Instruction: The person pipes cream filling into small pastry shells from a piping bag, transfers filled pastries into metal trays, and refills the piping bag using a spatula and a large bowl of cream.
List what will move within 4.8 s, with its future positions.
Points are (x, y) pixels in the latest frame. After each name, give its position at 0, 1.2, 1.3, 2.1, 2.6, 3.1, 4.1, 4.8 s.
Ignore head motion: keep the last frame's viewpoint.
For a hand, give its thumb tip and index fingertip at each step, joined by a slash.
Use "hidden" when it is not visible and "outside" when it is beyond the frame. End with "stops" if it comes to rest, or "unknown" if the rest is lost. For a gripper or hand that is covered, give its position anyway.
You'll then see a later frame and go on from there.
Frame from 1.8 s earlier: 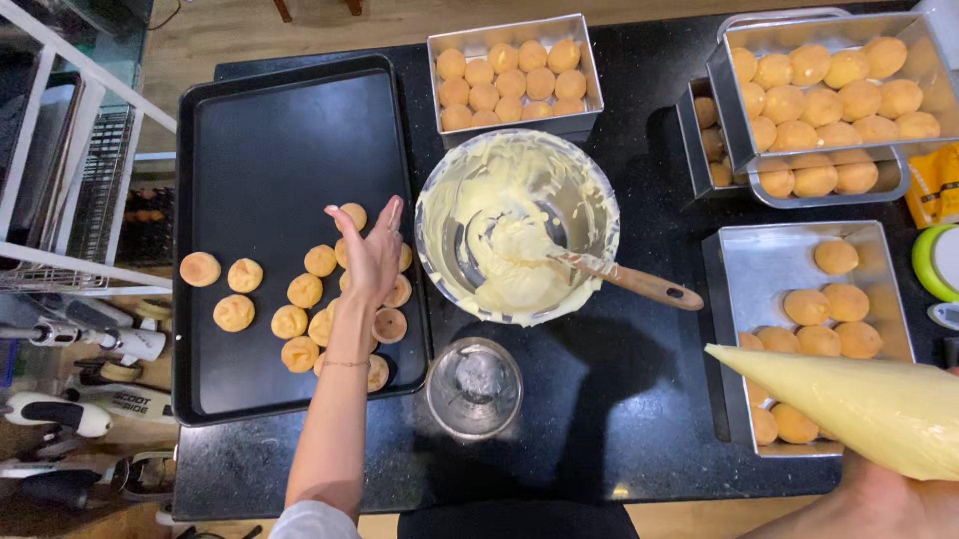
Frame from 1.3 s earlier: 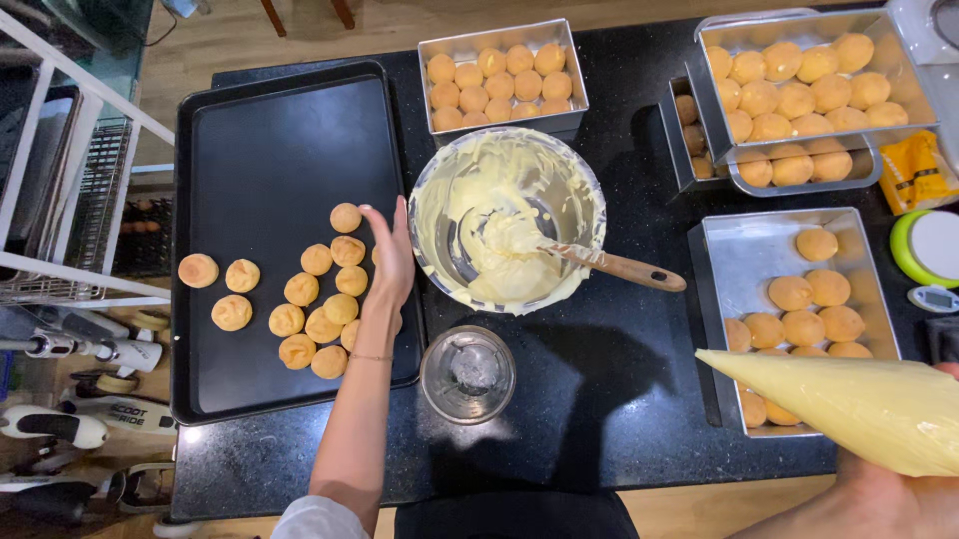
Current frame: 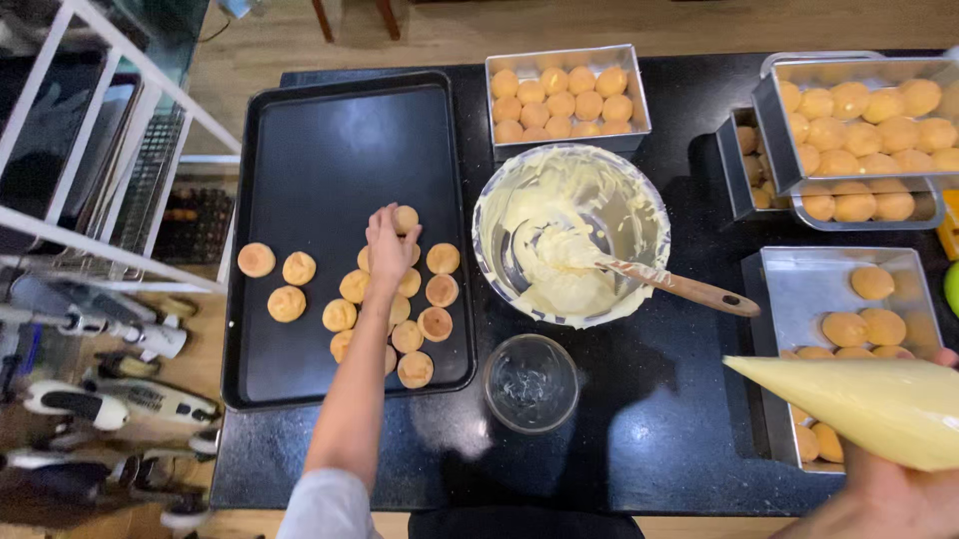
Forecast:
piping bag of cream: (866, 404) outside outside outside outside outside outside outside
round golden pastry shell: (403, 220) (810, 396) (835, 403) (849, 388) (869, 390) (855, 380) (826, 336) (772, 325)
left hand: (417, 230)/(397, 208) (804, 408)/(808, 387) (823, 413)/(826, 392) (852, 402)/(835, 359) (873, 408)/(852, 356) (838, 370)/(851, 337) (799, 310)/(842, 308) (788, 339)/(785, 308)
right hand: outside/(954, 391) outside outside outside outside outside outside outside

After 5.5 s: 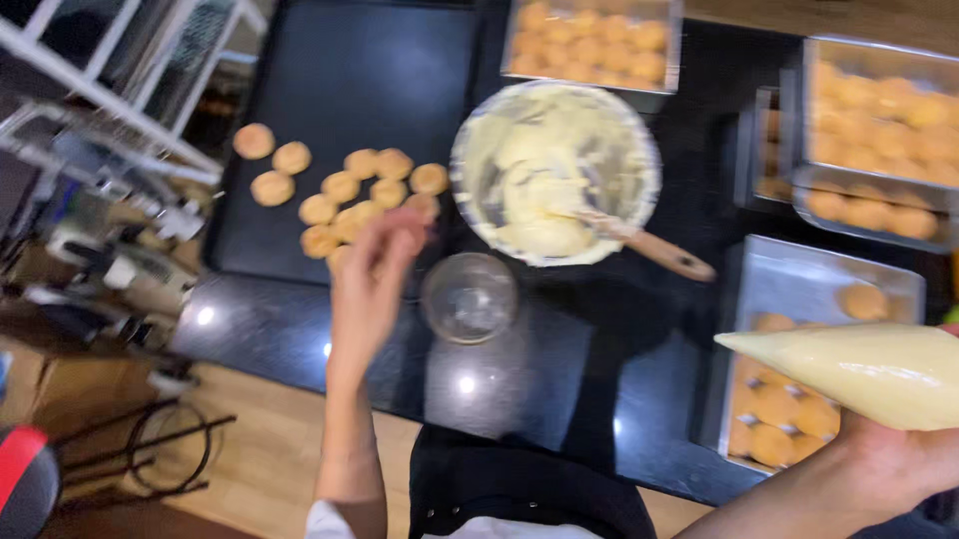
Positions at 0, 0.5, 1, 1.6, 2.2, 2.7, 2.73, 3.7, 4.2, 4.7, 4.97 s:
piping bag of cream: (869, 371) (746, 328) (731, 357) (731, 423) outside outside outside outside outside outside outside
round golden pastry shell: (388, 193) (388, 193) (395, 184) (526, 282) (826, 456) (914, 458) (915, 457) (880, 408) (870, 346) (760, 293) (738, 314)
left hand: (417, 255)/(417, 239) (405, 222)/(386, 193) (414, 202)/(405, 178) (508, 275)/(548, 271) (747, 409)/(778, 399) (810, 409)/(833, 391) (812, 408)/(835, 390) (796, 343)/(841, 351) (797, 295)/(843, 313) (745, 307)/(764, 288) (724, 329)/(750, 294)
right hand: outside (853, 326)/(836, 325) (838, 366)/(823, 367) outside/(864, 521) outside outside outside outside outside outside outside

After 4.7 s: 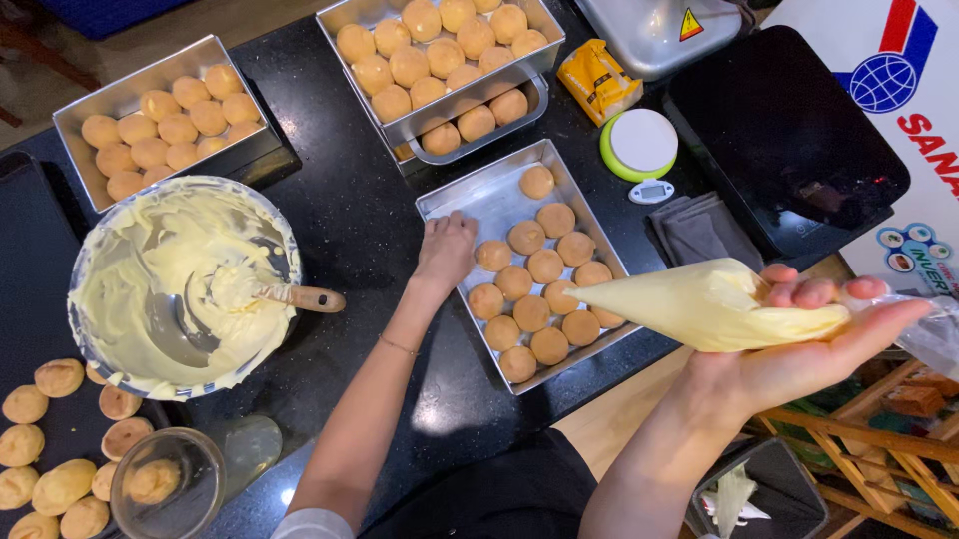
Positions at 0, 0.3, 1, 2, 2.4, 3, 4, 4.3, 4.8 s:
piping bag of cream: (712, 305) (701, 304) (519, 262) (363, 451) (434, 484) (556, 435) (561, 385) (572, 351) (654, 280)
round golden pastry shell: (457, 240) (464, 263) hidden (472, 260) stops
round browned pastry shell: (120, 400) (120, 400) (120, 400) (174, 436) (322, 412) (428, 371) (446, 347) (460, 313) (471, 235)
left hand: (472, 250)/(472, 226) (477, 275)/(474, 234) (82, 496)/(142, 478) (141, 452)/(194, 406) (292, 429)/(334, 382) (390, 395)/(425, 346) (393, 339)/(437, 304) (417, 298)/(452, 276) (438, 227)/(473, 209)
right hand: (915, 321)/(847, 311) (905, 319)/(835, 309) (553, 198)/(540, 215) (509, 487)/(450, 461) outside/(560, 504) (812, 469)/(694, 429) (798, 384)/(699, 353) (768, 352)/(680, 310) (840, 287)/(786, 245)

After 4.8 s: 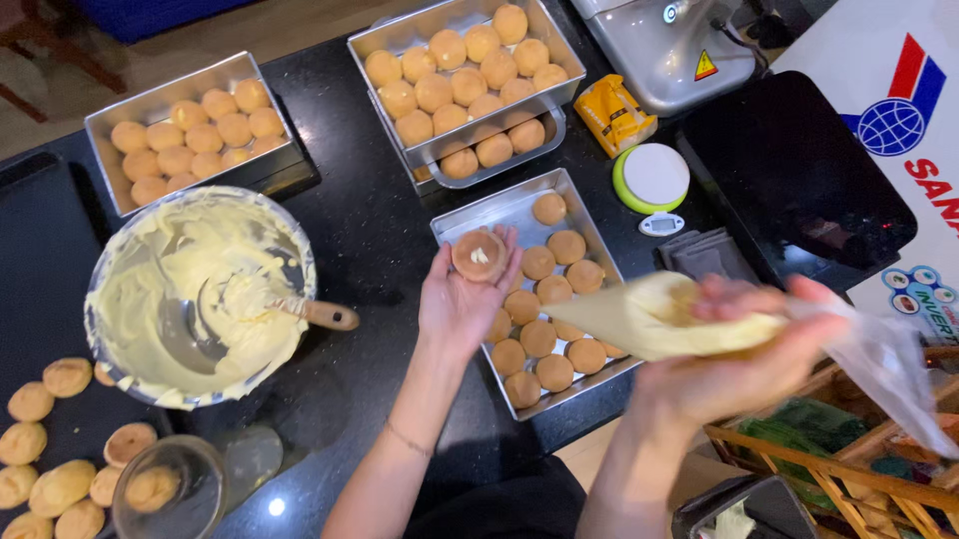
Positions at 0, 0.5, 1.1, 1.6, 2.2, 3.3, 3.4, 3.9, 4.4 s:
piping bag of cream: (659, 317) (756, 340) (166, 525) (54, 525) (254, 314) (417, 354) (425, 358) (390, 365) (319, 317)
round browned pastry shell: (479, 256) (531, 227) (539, 217) stops
left hand: (448, 246)/(483, 231) (536, 213)/(522, 200) outside/(165, 396) outside outside (42, 380)/(88, 360) (56, 379)/(73, 336) (164, 406)/(130, 344) (67, 470)/(59, 437)
right hand: (843, 340)/(791, 294) (855, 323)/(917, 293) (182, 461)/(294, 507) outside (254, 260)/(235, 277) (458, 336)/(436, 336) (473, 344)/(451, 348) (441, 369)/(429, 351) (329, 292)/(335, 280)

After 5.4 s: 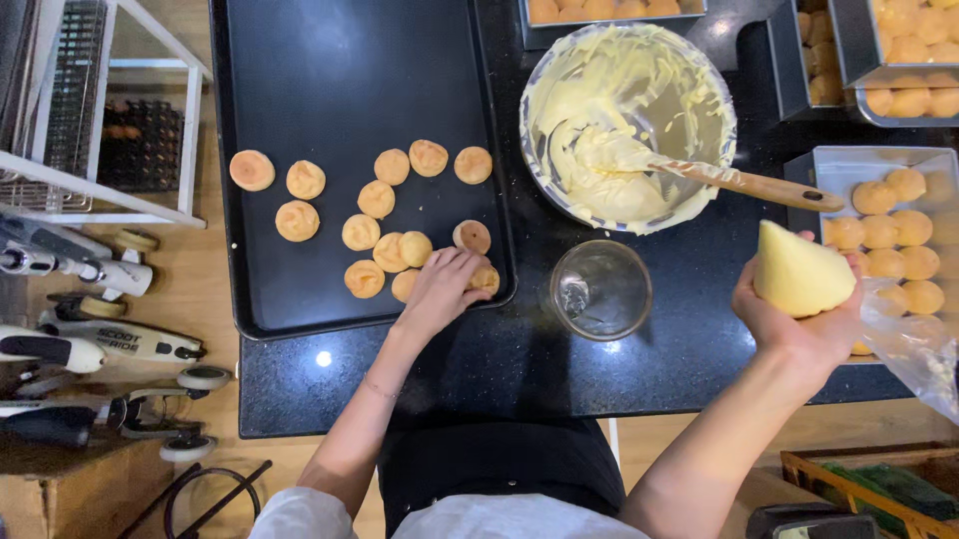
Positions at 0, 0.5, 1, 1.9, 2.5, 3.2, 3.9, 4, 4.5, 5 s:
piping bag of cream: (802, 274) (871, 322) outside outside outside outside outside outside outside outside
round golden pastry shell: (481, 280) (525, 269) (829, 321) outside outside (950, 262) (841, 179) (839, 167) (609, 123) (493, 75)
left hand: (487, 296)/(486, 263) (506, 283)/(520, 259) (790, 314)/(805, 294) (949, 310)/(916, 270) outside/(954, 243) (917, 236)/(940, 221) (814, 162)/(859, 156) (820, 150)/(865, 146) (623, 89)/(609, 99) (523, 77)/(485, 44)
right hand: (861, 260)/(844, 249) outside outside outside outside outside outside outside outside outside

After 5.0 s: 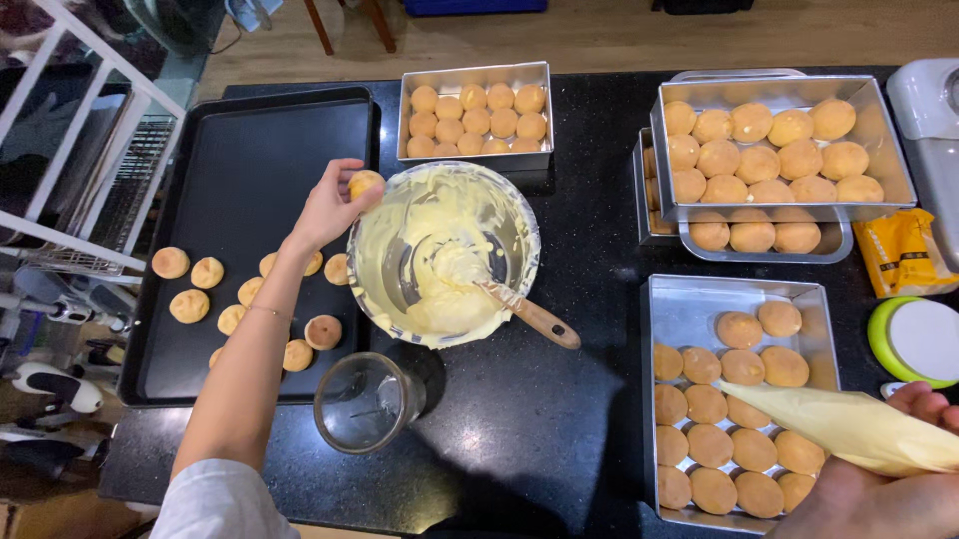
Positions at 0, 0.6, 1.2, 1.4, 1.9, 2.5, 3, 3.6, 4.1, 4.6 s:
piping bag of cream: (854, 428) (890, 446) outside outside (915, 472) (612, 349) (601, 380) (526, 443) outside outside
round golden pastry shell: (364, 187) (327, 153) (705, 302) (658, 298) (680, 311) stops
round golden pastry shell: (231, 319) (231, 319) (231, 319) (231, 319) (231, 319) (231, 319) (251, 303) (313, 354) (630, 479) (806, 479)
left hand: (379, 191)/(358, 164) (322, 138)/(337, 138) (720, 312)/(710, 273) (680, 320)/(677, 285) (715, 453)/(711, 421) (275, 333)/(263, 319) (286, 312)/(271, 291) (322, 356)/(348, 340) (591, 452)/(624, 427) (732, 452)/(759, 426)
right hand: outside/(956, 427) outside outside outside outside/(950, 423) (700, 310)/(667, 337) (668, 360)/(651, 370) (661, 522)/(608, 483) outside outside

